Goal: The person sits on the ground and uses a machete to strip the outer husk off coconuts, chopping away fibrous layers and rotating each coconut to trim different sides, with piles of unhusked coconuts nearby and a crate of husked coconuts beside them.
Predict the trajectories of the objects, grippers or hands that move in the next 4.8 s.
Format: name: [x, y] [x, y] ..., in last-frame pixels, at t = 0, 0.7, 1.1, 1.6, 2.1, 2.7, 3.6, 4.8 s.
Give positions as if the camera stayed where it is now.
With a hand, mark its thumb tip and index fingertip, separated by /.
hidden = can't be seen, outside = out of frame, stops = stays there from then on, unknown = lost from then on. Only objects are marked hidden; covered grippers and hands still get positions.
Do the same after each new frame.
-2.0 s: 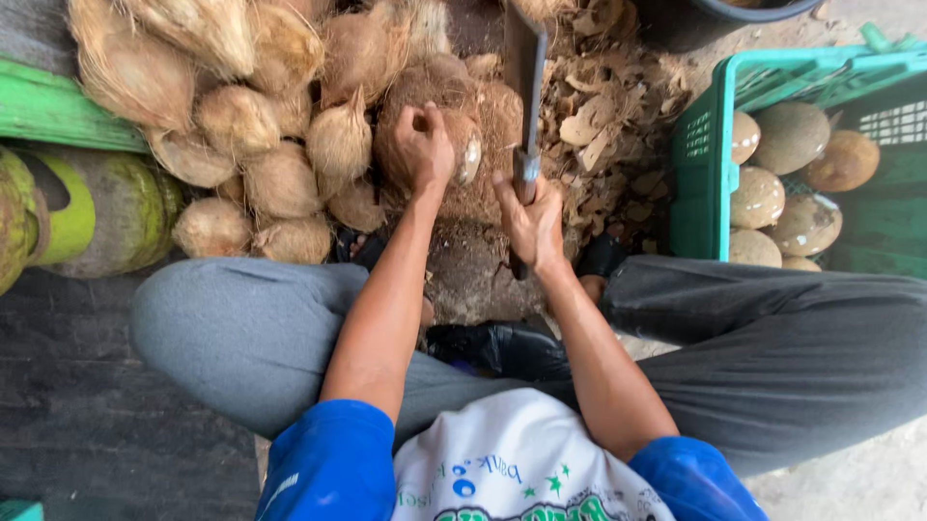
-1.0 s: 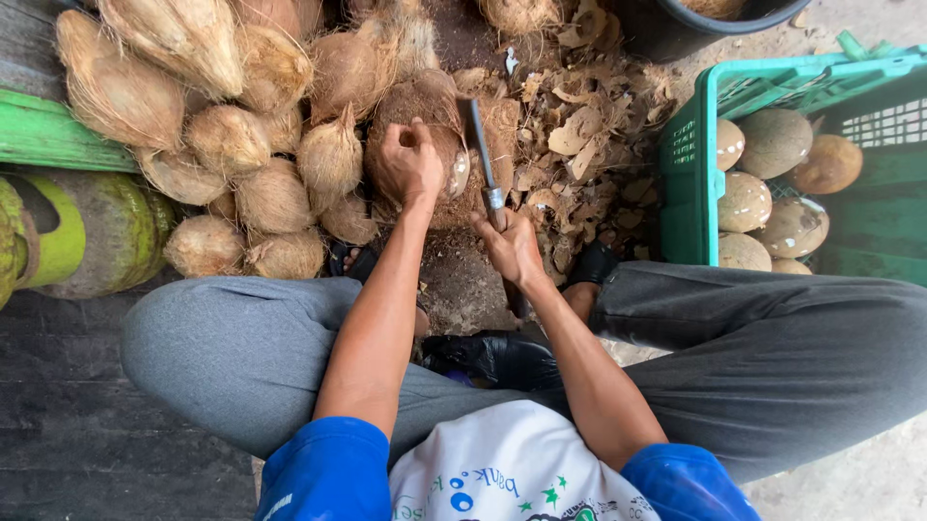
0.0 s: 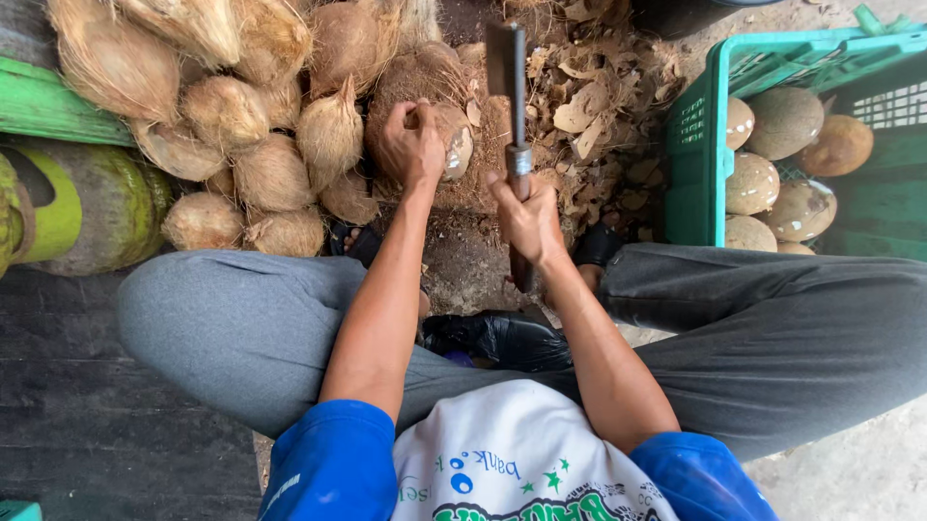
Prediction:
machete with wooden handle: [519, 137] [491, 173] [498, 159] [512, 147] [498, 156] [499, 167] [507, 143] [530, 145]
partly shelled round coconut: [440, 142] [439, 143] [442, 142] [444, 136] [444, 141] [432, 141] [429, 145] [417, 142]
left hand: [421, 94]/[422, 112] [431, 98]/[419, 109] [435, 88]/[419, 85] [420, 91]/[422, 99] [422, 97]/[423, 106] [417, 92]/[395, 107] [415, 101]/[397, 112] [407, 95]/[392, 104]
right hand: [492, 185]/[502, 209] [476, 200]/[484, 214] [484, 189]/[501, 209] [487, 187]/[501, 213] [485, 195]/[499, 215] [481, 200]/[488, 213] [479, 181]/[490, 206] [504, 163]/[517, 179]

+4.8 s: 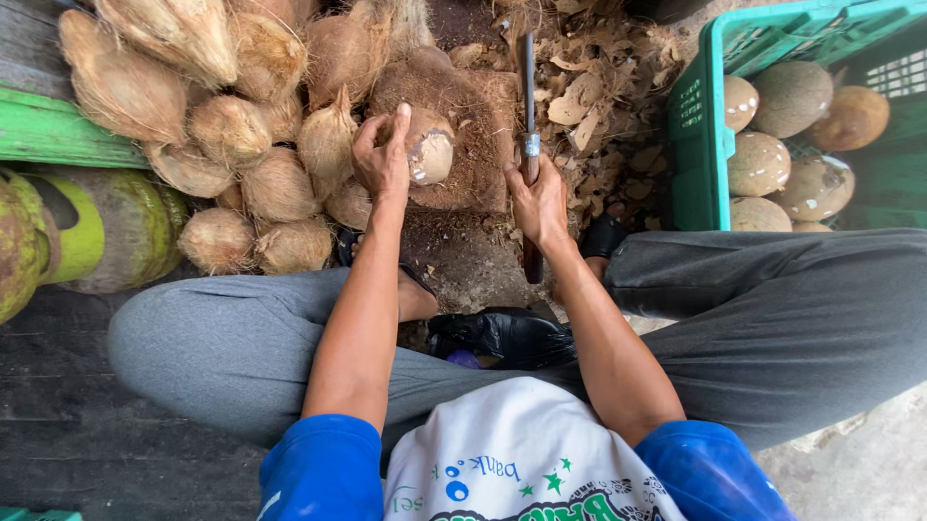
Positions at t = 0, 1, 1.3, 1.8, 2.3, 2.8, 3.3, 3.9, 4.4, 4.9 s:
machete with wooden handle: [530, 140] [530, 127] [489, 156] [507, 143] [494, 171] [518, 147] [525, 129] [488, 167] [505, 147] [505, 151]
partly shelled round coconut: [419, 146] [434, 141] stops
left hand: [405, 100]/[392, 111] [415, 90]/[413, 101] [418, 91]/[415, 105] [420, 94]/[417, 105] [420, 97]/[410, 104] [419, 97]/[421, 108] [407, 95]/[417, 109] [415, 98]/[420, 111] [412, 105]/[416, 115] [419, 94]/[418, 106]
right hand: [505, 161]/[520, 176] [492, 170]/[502, 201] [473, 188]/[487, 207] [483, 178]/[502, 206] [478, 196]/[479, 212] [502, 177]/[510, 185] [493, 173]/[505, 199] [479, 193]/[488, 207] [490, 185]/[507, 202] [488, 180]/[504, 200]

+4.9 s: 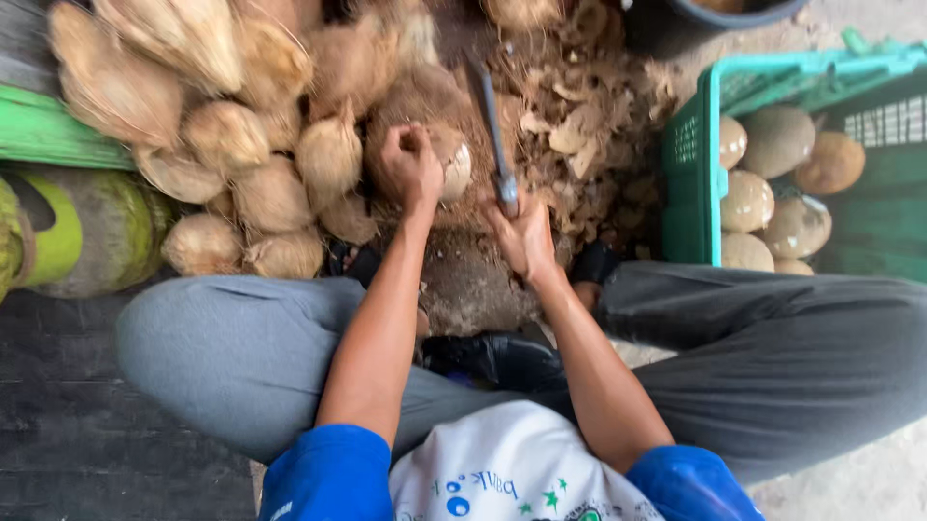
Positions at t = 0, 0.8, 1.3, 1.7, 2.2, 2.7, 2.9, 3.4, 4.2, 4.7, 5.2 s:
machete with wooden handle: [503, 174] [519, 171] [513, 178] [506, 170] [518, 165] [488, 182] [484, 187] [507, 176] [512, 168] [541, 154] [484, 192]
right hand: [485, 200]/[498, 221] [481, 205]/[486, 226] [490, 204]/[493, 222] [483, 204]/[493, 231] [485, 199]/[493, 228] [478, 212]/[486, 231] [483, 214]/[488, 231] [481, 204]/[496, 231] [488, 207]/[495, 229] [497, 191]/[502, 220] [479, 217]/[478, 227]

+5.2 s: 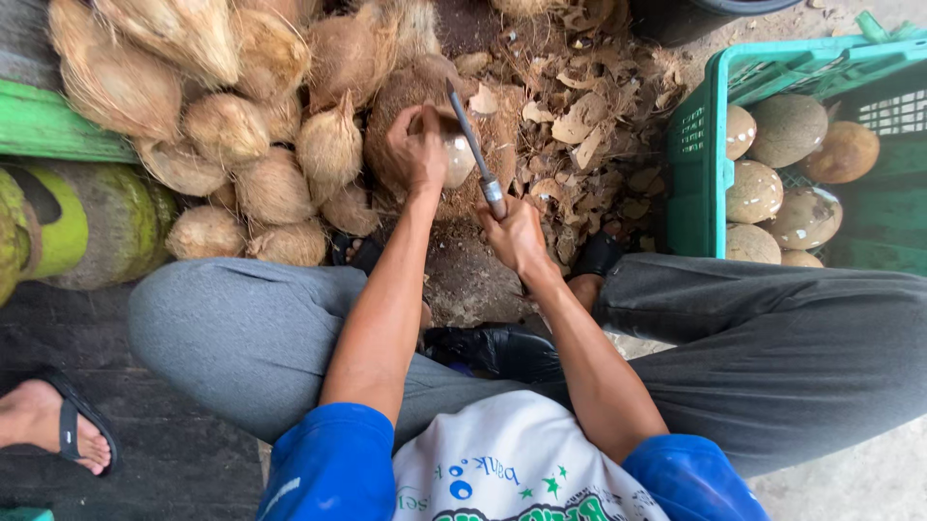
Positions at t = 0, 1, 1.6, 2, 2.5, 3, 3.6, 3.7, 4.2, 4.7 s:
machete with wooden handle: [487, 181] [508, 160] [500, 175] [496, 173] [498, 185] [491, 179] [498, 188] stops
left hand: [430, 93]/[433, 109] [444, 104]/[436, 110] [439, 123]/[402, 107] [437, 119]/[405, 100] [424, 122]/[416, 113] [436, 126]/[418, 112] [431, 130]/[420, 111] [431, 132]/[418, 111] [450, 122]/[413, 111] [430, 120]/[412, 103]
right hand: [482, 207]/[480, 217] [484, 191]/[494, 212] [487, 208]/[487, 220] [477, 199]/[490, 220] [480, 206]/[483, 216] [480, 208]/[476, 216] [484, 213]/[487, 225] [485, 210]/[488, 224] [478, 214]/[481, 220] [486, 215]/[506, 226]

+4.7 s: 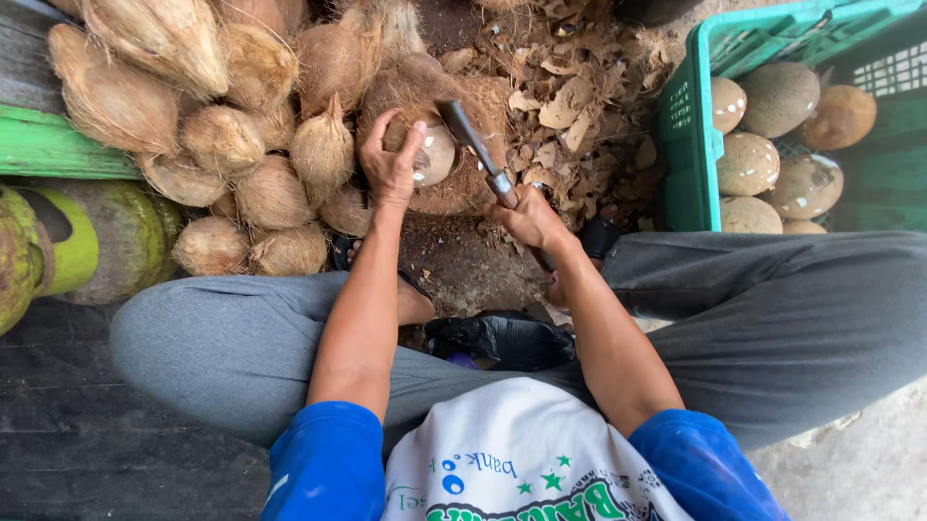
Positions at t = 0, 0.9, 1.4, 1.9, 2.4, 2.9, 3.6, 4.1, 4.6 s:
machete with wooden handle: [492, 177] [523, 148] [505, 147] [498, 148] [478, 166] [488, 155] [485, 164] [485, 157] [494, 149]
partly shelled round coconut: [420, 149] [387, 137] [410, 135] [421, 142] [425, 143] [427, 143] [429, 145] [426, 146] [420, 152]
left hand: [420, 118]/[403, 103] [407, 130]/[347, 95] [439, 155]/[388, 90] [392, 82]/[407, 105] [401, 83]/[417, 109] [404, 90]/[421, 111] [412, 87]/[430, 108] [409, 95]/[416, 110] [409, 108]/[406, 113]
right hand: [484, 209]/[505, 218] [523, 176]/[528, 183] [491, 181]/[502, 184] [480, 178]/[493, 190] [470, 181]/[479, 198] [470, 184]/[488, 206] [467, 188]/[485, 206] [470, 182]/[482, 200] [470, 188]/[484, 211]

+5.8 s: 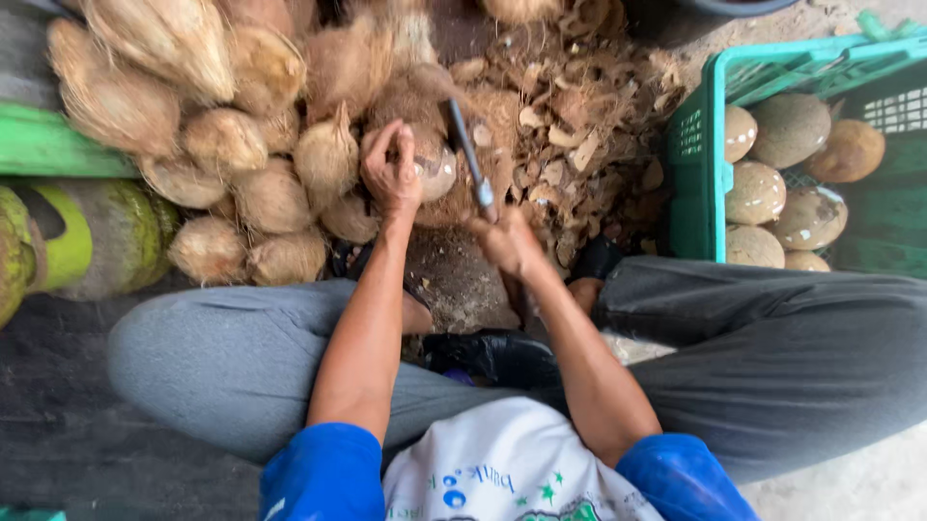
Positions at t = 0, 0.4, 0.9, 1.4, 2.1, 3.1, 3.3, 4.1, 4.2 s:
machete with wooden handle: [481, 188] [486, 200] [488, 198] [484, 199] [502, 199] [497, 175] [499, 177] [506, 175] [511, 163]
partly shelled round coconut: [422, 164] [427, 164] [426, 161] [431, 167] [440, 157] [429, 158] stops
left hand: [409, 126]/[406, 119] [421, 126]/[416, 119] [410, 125]/[405, 122] [418, 130]/[404, 129] [453, 139]/[430, 110] [415, 122]/[405, 114] [416, 120]/[406, 114] [413, 133]/[406, 121] [413, 135]/[404, 121]
right hand: [470, 215]/[488, 232] [470, 222]/[483, 238] [470, 222]/[476, 242] [473, 223]/[481, 236] [480, 218]/[497, 230] [473, 199]/[490, 230] [478, 195]/[492, 228] [479, 204]/[491, 228] [480, 202]/[488, 225]

